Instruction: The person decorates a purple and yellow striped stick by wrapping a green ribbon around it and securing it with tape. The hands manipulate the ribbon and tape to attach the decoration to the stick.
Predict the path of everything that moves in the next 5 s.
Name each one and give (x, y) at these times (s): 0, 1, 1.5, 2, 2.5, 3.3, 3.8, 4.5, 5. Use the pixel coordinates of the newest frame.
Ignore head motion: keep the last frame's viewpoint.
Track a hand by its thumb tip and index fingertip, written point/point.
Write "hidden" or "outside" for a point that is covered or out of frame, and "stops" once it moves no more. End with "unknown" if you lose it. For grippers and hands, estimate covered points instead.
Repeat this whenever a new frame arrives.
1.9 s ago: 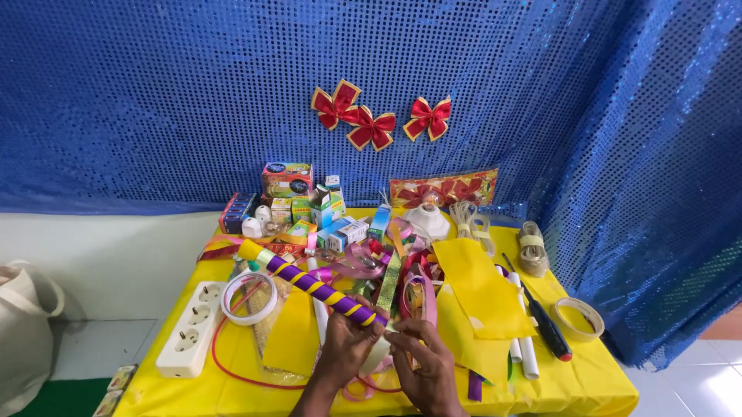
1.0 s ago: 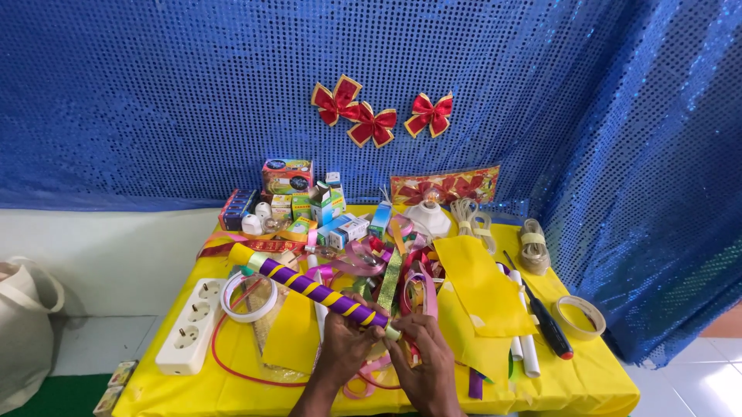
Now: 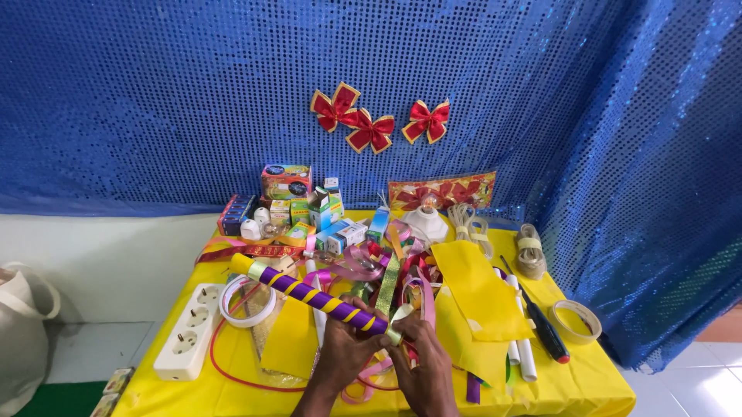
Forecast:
purple and yellow striped stick: (313, 298) (327, 300) (326, 298) (329, 291) (325, 290) (317, 292) (322, 289) stops
short light green ribbon: (397, 326) (407, 338) (407, 340) (395, 343) (397, 342) (398, 336) (398, 342) (401, 341) (393, 340)
small green lamp socket: hidden hidden hidden (265, 257) (255, 259) (243, 269) (256, 259) (262, 255) (251, 259)
left hand: (392, 337)/(367, 312) (398, 351)/(377, 322) (395, 350)/(375, 321) (391, 335)/(378, 320) (390, 337)/(380, 320) (387, 337)/(375, 316) (389, 340)/(378, 322) (389, 344)/(382, 327) (387, 331)/(375, 314)
right hand: (386, 343)/(394, 332) (409, 329)/(412, 351) (407, 338)/(412, 357) (391, 349)/(394, 340) (396, 344)/(398, 339) (393, 343)/(401, 328) (407, 341)/(409, 338) (413, 336)/(414, 332) (404, 341)/(401, 337)

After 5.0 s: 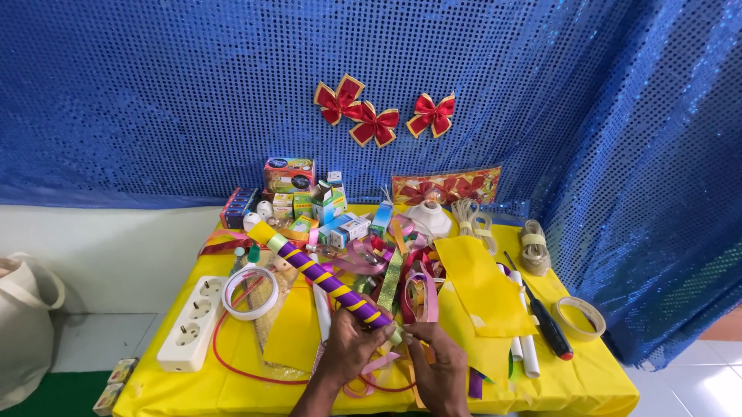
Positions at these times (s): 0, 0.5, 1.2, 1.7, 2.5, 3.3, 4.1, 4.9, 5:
small green lamp socket: (254, 253) (262, 246) (258, 250) (256, 250) (241, 261) (241, 263) (243, 263) (251, 264) (254, 263)
right hand: (408, 337)/(405, 332) (399, 343)/(398, 335) (400, 340)/(397, 335) (401, 342)/(397, 335) (394, 341)/(393, 334) (387, 349)/(387, 342) (391, 343)/(400, 328) stops

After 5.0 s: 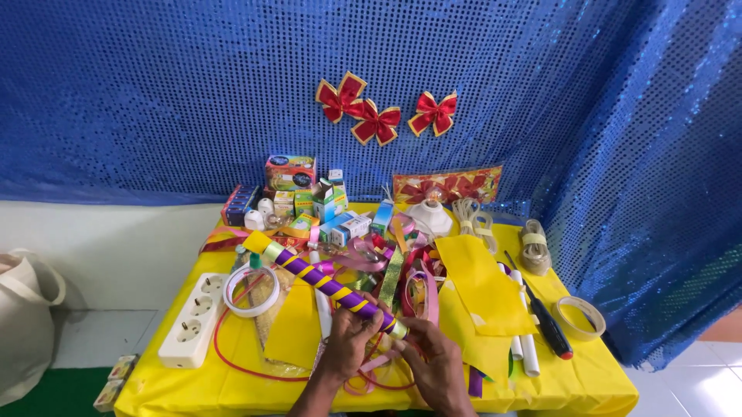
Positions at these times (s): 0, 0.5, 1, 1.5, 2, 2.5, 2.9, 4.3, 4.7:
purple and yellow striped stick: (323, 283) (318, 287) (315, 296) (315, 297) (334, 287) (348, 279) (334, 251) (362, 299) (376, 302)
short light green ribbon: (398, 330) (395, 330) (392, 339) (393, 341) (396, 344) (405, 337) (408, 299) hidden hidden
small green lamp socket: (255, 261) (249, 266) hidden hidden hidden hidden hidden (328, 321) (326, 334)
left hand: (383, 315)/(378, 308) (377, 317)/(372, 307) (363, 317)/(365, 316) (360, 324)/(366, 320) (371, 309)/(381, 322) (386, 300)/(388, 303) (343, 258)/(350, 245) unknown
right hand: (394, 344)/(399, 326) (414, 336)/(406, 327) (400, 352)/(396, 333) (397, 351)/(395, 330) (398, 348)/(396, 335) (404, 345)/(405, 322) (410, 307)/(410, 280) (367, 300)/(357, 283) (360, 315)/(359, 302)

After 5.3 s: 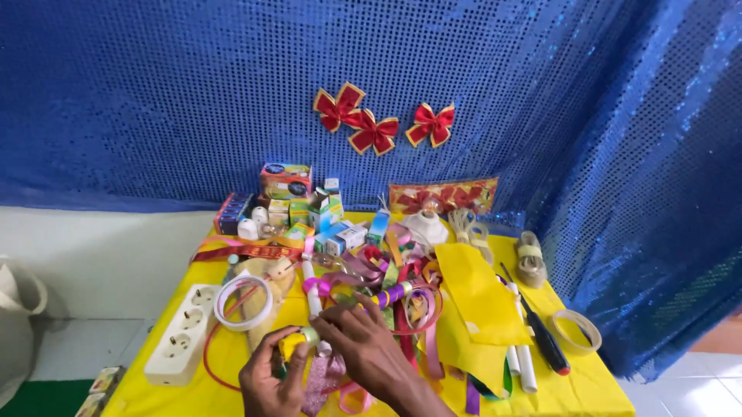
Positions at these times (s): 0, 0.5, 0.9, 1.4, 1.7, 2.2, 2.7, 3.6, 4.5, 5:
purple and yellow striped stick: (348, 317) (337, 317) (313, 303) (339, 297) (369, 292) (386, 303) (388, 308) (390, 319) stops
short light green ribbon: (406, 287) (400, 285) (393, 270) (418, 275) (438, 278) (451, 304) (448, 297) stops
small green lamp socket: (292, 357) (269, 364) (250, 369) (252, 338) (265, 338) (286, 338) (306, 338) (293, 359) (295, 366) hidden
left hand: (305, 343)/(298, 330) (304, 342)/(295, 329) (259, 332)/(249, 322) (279, 322)/(275, 303) (323, 314)/(318, 295) (351, 313)/(351, 292) (305, 336)/(320, 332) (321, 358)/(318, 360) (321, 360)/(319, 366) (325, 358)/(324, 363)
right hand: (328, 334)/(314, 321) (330, 330)/(323, 305) (418, 270)/(429, 243) (438, 278)/(428, 273) (454, 272)/(447, 262) (385, 310)/(379, 289) (386, 317)/(380, 300) (326, 373)/(328, 369) (326, 373)/(329, 372) (330, 369)/(332, 362)

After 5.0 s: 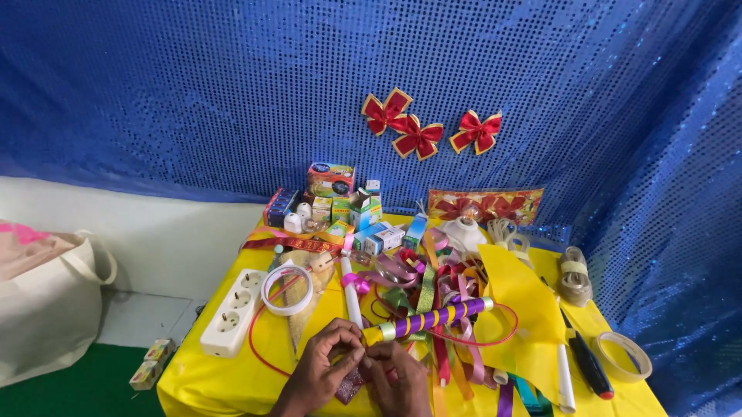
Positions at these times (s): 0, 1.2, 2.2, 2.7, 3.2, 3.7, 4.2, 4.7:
purple and yellow striped stick: (429, 320) (462, 264) (457, 280) stops
short light green ribbon: (487, 303) (502, 236) (491, 254) stops
small green lamp socket: hidden (396, 313) hidden hidden hidden hidden (412, 332) hidden
left hand: (362, 349)/(360, 354) (418, 311)/(418, 314) (425, 316)/(420, 318) (426, 319)/(426, 317) (427, 324)/(427, 319) (426, 324)/(424, 318) (431, 329)/(427, 319) (423, 321)/(428, 316)
right hand: (365, 361)/(367, 355) (442, 280)/(441, 261) (430, 323)/(432, 327) (436, 320)/(436, 334) (441, 321)/(437, 338) (437, 324)/(433, 336) (434, 323)/(431, 335) (431, 328)/(429, 334)

